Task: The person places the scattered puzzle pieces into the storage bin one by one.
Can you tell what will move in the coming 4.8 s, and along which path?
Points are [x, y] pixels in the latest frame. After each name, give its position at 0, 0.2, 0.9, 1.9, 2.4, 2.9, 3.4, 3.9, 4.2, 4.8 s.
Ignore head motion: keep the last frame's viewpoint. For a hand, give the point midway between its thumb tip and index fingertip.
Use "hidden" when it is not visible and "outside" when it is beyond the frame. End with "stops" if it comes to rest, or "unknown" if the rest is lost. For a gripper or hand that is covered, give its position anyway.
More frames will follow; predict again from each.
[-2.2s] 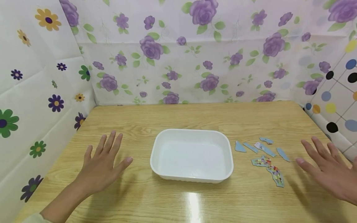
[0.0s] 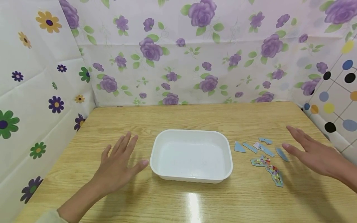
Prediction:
left hand: [141, 146] [142, 146] [147, 149] [152, 157] [155, 158] stops
right hand: [281, 134] [280, 135] [278, 135] [280, 139] [279, 143] [277, 146] [276, 151] stops

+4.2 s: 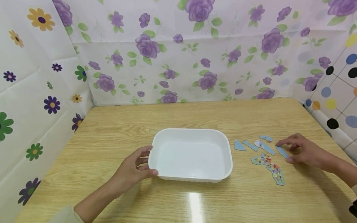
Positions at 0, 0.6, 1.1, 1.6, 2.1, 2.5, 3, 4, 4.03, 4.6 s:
long light blue puzzle piece: [282, 152] [284, 153] [284, 153] [284, 152] [284, 145] [280, 137] [275, 129] [249, 122] [247, 122] [233, 120]
right hand: [275, 151] [277, 152] [279, 152] [279, 151] [279, 142] [275, 135] [271, 128] [245, 121] [244, 121] [230, 119]

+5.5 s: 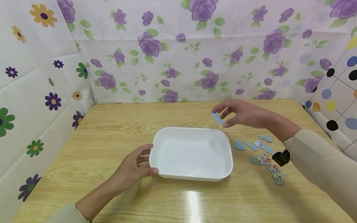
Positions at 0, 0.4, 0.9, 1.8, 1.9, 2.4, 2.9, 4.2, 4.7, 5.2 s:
long light blue puzzle piece: [217, 118] [208, 120] [197, 122] [182, 120] [180, 121] [172, 126] [169, 133] [167, 153] stops
right hand: [214, 119] [205, 120] [195, 122] [180, 121] [178, 121] [171, 127] [168, 134] [163, 146] [164, 147] [170, 141]

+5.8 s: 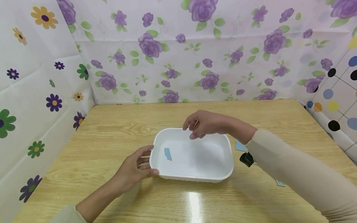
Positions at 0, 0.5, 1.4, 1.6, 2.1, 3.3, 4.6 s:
right hand: [185, 134] [195, 129] [220, 122] [226, 121] [242, 121] [264, 133] [263, 137]

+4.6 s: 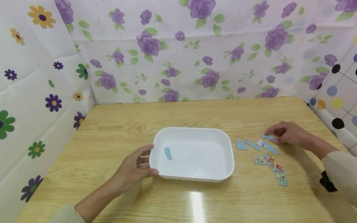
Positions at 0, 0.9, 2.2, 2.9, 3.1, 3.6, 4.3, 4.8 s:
small notched blue puzzle piece: [268, 138] [268, 138] [261, 129] [248, 122] [245, 123] [238, 120] [224, 121] [216, 122]
right hand: [264, 136] [264, 137] [258, 130] [247, 123] [244, 123] [238, 120] [225, 120] [215, 121]

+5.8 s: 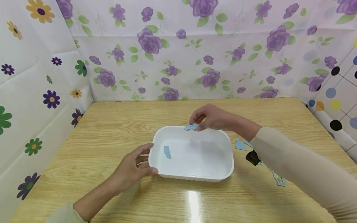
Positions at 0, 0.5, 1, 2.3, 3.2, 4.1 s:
small notched blue puzzle piece: [191, 127] [183, 132] [179, 137] [182, 154] stops
right hand: [191, 127] [183, 133] [180, 138] [178, 147] [184, 141] [197, 131]

